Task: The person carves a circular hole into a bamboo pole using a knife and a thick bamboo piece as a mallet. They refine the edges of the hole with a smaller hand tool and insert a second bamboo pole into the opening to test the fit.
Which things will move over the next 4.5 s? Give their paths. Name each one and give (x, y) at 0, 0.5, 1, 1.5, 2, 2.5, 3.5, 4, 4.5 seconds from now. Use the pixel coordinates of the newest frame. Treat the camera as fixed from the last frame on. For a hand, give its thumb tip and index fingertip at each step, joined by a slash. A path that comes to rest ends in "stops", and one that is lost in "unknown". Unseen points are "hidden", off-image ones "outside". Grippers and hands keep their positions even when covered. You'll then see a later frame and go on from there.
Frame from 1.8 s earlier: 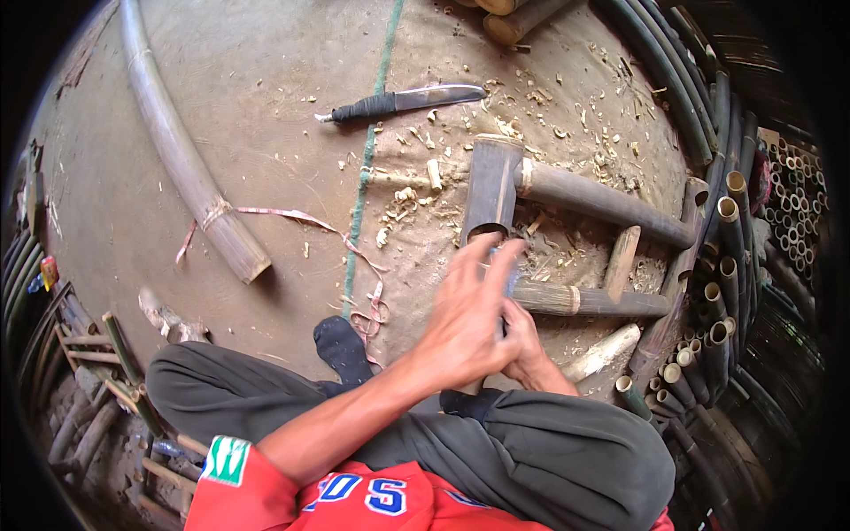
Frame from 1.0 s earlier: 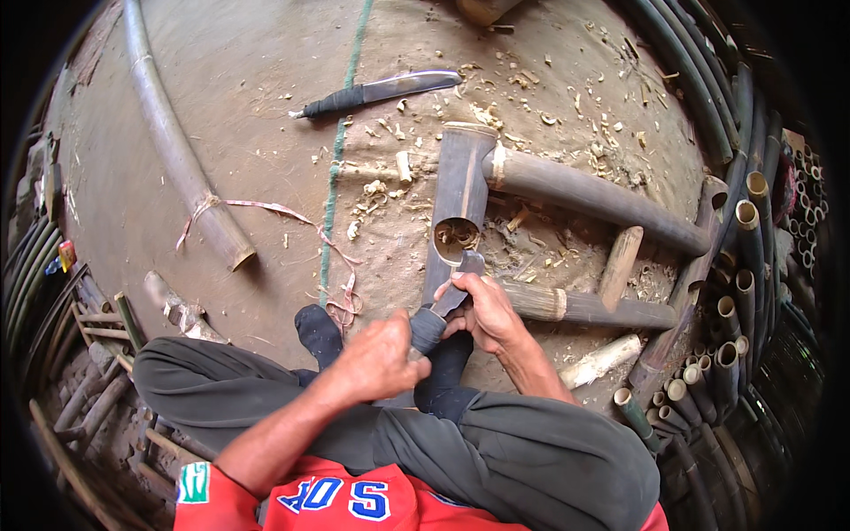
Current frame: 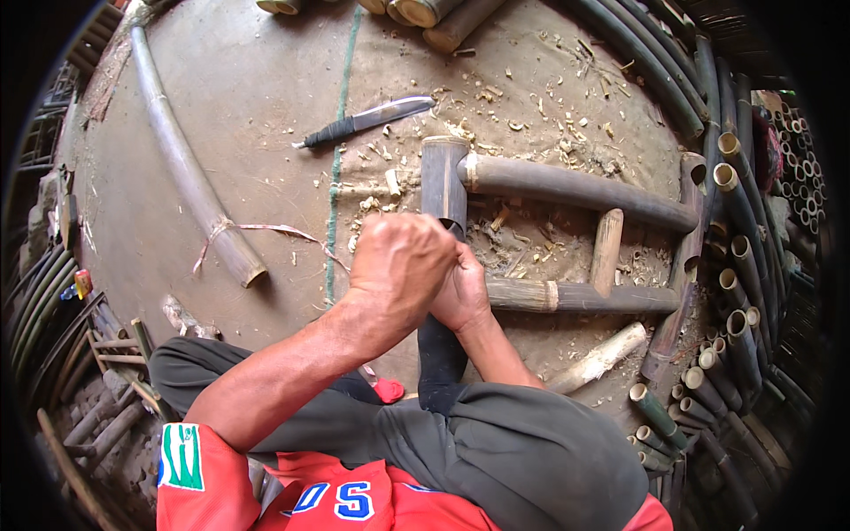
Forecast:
curved carving knife with wrapped wooden handle: (449, 231) (486, 268) (485, 276) (480, 275) (531, 326) (543, 320) (538, 345) stops
slim metal chisel with wooden handle: hidden hidden hidden hidden hidden hidden (526, 276) (523, 223) (492, 273)
left hand: (414, 260)/(412, 251) (538, 300)/(569, 230) (527, 264)/(528, 189) (524, 281)/(528, 205) (426, 226)/(422, 156) (374, 219)/(378, 226) (531, 225)/(540, 248) (534, 240)/(531, 229) (515, 282)/(512, 276)
right hand: (445, 235)/(427, 230) (522, 290)/(518, 259) (524, 274)/(517, 255) (518, 285)/(510, 263) (511, 322)/(526, 309) (547, 321)/(567, 325) (600, 348)/(616, 339) (566, 378)/(573, 373) (568, 383)/(578, 363)

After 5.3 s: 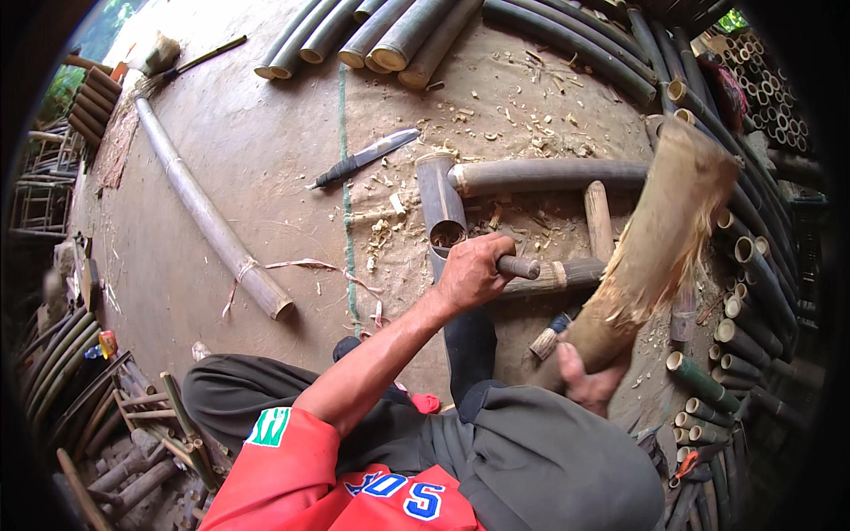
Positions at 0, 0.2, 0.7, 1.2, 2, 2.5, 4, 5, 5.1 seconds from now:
thick frayed wooden mallet club: (637, 272) (540, 256) (612, 252) (573, 214) (376, 173) (325, 192) (372, 207) (351, 221) (366, 233)
slim metal chisel with wooden handle: (491, 262) (478, 254) (476, 200) (495, 222) (389, 222) (397, 228) (405, 251) (424, 242) (427, 242)
left hand: (509, 267)/(506, 255) (507, 257)/(506, 246) (533, 199)/(510, 204) (520, 237)/(512, 233) (361, 193)/(372, 199) (393, 201)/(389, 195) (425, 229)/(435, 219) (431, 222)/(428, 204) (437, 220)/(433, 201)
right hand: (542, 341)/(580, 301) (519, 329)/(554, 283) (584, 289)/(615, 254) (536, 282)/(575, 222) (452, 240)/(434, 152) (423, 236)/(357, 146) (474, 244)/(396, 157) (457, 251)/(359, 192) (467, 249)/(370, 192)

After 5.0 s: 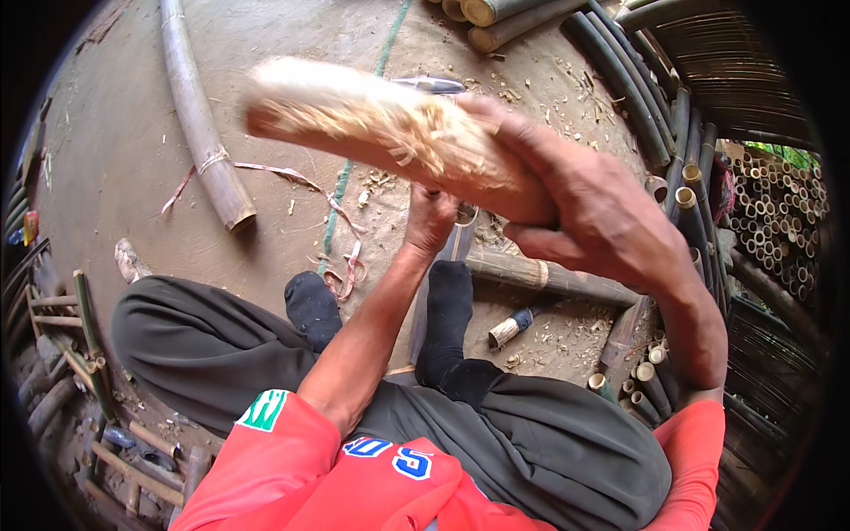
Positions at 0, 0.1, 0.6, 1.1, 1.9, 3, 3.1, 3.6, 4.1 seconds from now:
thick frayed wooden mallet club: (445, 149) (450, 168) (484, 155) (494, 150) (488, 173) (590, 219) (590, 257) (602, 280) (568, 230)
slim metal chisel with wooden handle: (436, 196) (440, 197) (464, 202) (433, 169) hidden (505, 239) (501, 232) (504, 188) (489, 201)
left hand: (453, 180)/(455, 161) (465, 181)/(465, 161) (504, 198)/(499, 196) (448, 145)/(448, 134) (534, 188)/(531, 178) (544, 258)/(552, 236) (538, 253)/(548, 234) (548, 221)/(523, 205) (517, 237)/(522, 217)
right hand: (523, 226)/(463, 122) (528, 227)/(469, 128) (552, 241)/(528, 125) (548, 244)/(541, 130) (552, 253)/(543, 150) (561, 294)/(619, 223) (559, 321)/(611, 262) (569, 314)/(608, 289) (551, 284)/(609, 222)

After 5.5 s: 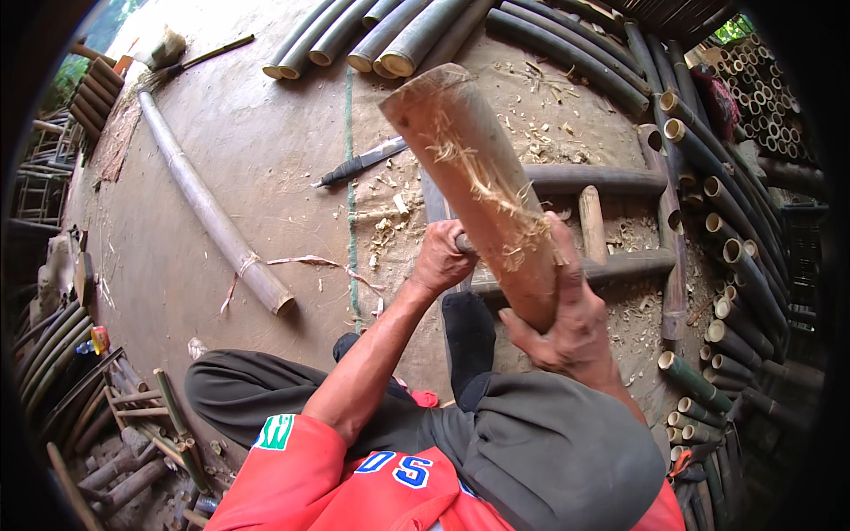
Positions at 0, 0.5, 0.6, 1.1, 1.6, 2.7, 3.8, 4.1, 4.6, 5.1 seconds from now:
thick frayed wooden mallet club: (502, 219) (487, 191) (465, 213) (624, 339) hidden hidden hidden hidden hidden (629, 336)
slim metal chisel with wooden handle: (458, 244) (453, 213) (438, 232) (377, 311) (361, 355) stops
long bamboo pole: (199, 202) (199, 202) (199, 202) (199, 202) (194, 212) (234, 220) (402, 56) (465, 38) (534, 107) (573, 201)
left hand: (485, 243)/(485, 233) (479, 223)/(486, 209) (475, 222)/(478, 209) (360, 244)/(359, 246) (258, 246)/(237, 254) (359, 237)/(385, 225) (539, 80)/outside (599, 135)/outside (651, 171)/(569, 57) (665, 136)/(633, 65)
right hand: (507, 315)/(546, 217) (491, 284)/(523, 190) (490, 287)/(509, 199) (596, 368)/(622, 358) (607, 307)/(626, 287) (544, 335)/(572, 304) (450, 257)/(441, 209) (450, 252)/(440, 208) (561, 196)/(563, 144) (675, 242)/(697, 201)

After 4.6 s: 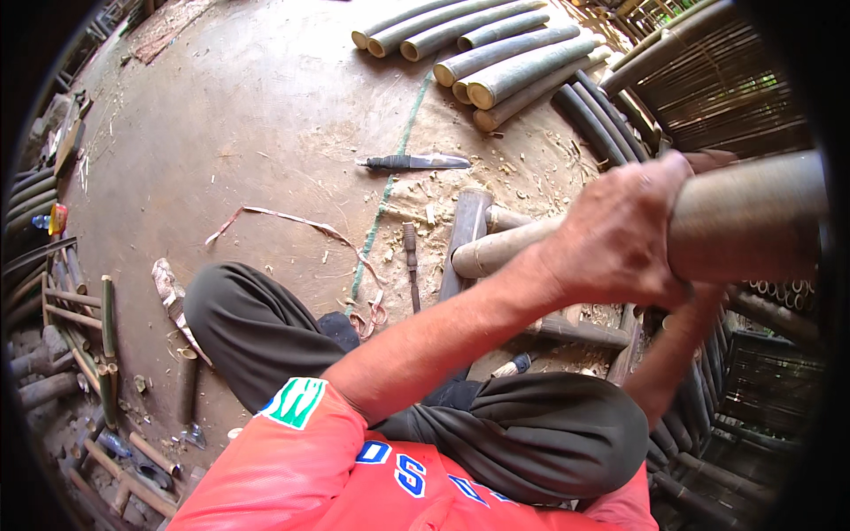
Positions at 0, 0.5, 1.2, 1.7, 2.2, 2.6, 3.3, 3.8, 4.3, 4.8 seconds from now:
curved carving knife with wrapped wooden handle: (521, 362) (521, 362) (521, 362) (521, 362) (521, 362) (521, 362) (521, 362) (523, 357) (540, 292) (489, 262)
long bamboo pole: (664, 226) (629, 294) (663, 233) (706, 141) (371, 159) (373, 175) (245, 123) (281, 165) stops
left hand: (687, 276)/(679, 205) (700, 262)/(700, 220) (671, 284)/(670, 198) (700, 206)/(670, 128) (492, 290)/(487, 268) (382, 199)/(388, 201) (283, 225)/(265, 225) (428, 222)/(430, 202) (564, 355)/(588, 333) (521, 312)/(552, 283)
right hand: (586, 267)/(601, 230) (650, 333)/(677, 310) (637, 307)/(674, 281) (553, 304)/(600, 248) (508, 375)/(541, 349) (480, 368)/(510, 343) (513, 397)/(527, 397) (513, 352)/(527, 362) (507, 359)/(519, 338) (516, 306)/(521, 297)

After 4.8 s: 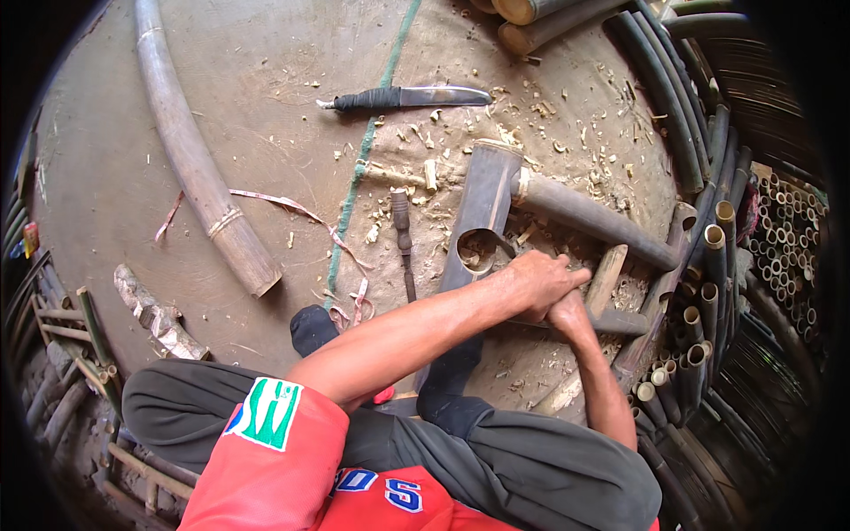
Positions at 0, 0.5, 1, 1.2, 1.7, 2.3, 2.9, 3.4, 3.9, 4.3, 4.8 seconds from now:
curved carving knife with wrapped wooden handle: (506, 250) (495, 235) (464, 236) (495, 275) (487, 308) (484, 307) (464, 319) (455, 307) (477, 315) (506, 325) (471, 264)
left hand: (538, 307)/(580, 276) (561, 252)/(596, 198) (542, 232)/(535, 163) (558, 296)/(580, 221) (500, 337)/(541, 303) (491, 344)/(537, 304) (481, 331)/(529, 289) (400, 349)/(392, 325) (439, 373)/(418, 345) (490, 381)/(465, 348) (418, 312)/(395, 290)
right hand: (532, 291)/(538, 275) (555, 242)/(563, 222) (536, 224)/(530, 207) (557, 292)/(552, 268) (489, 335)/(493, 316) (484, 331)/(485, 309) (469, 309)/(463, 296) (465, 284)/(437, 298) (476, 281)/(454, 304) (492, 289)/(485, 314) (465, 247)/(446, 257)

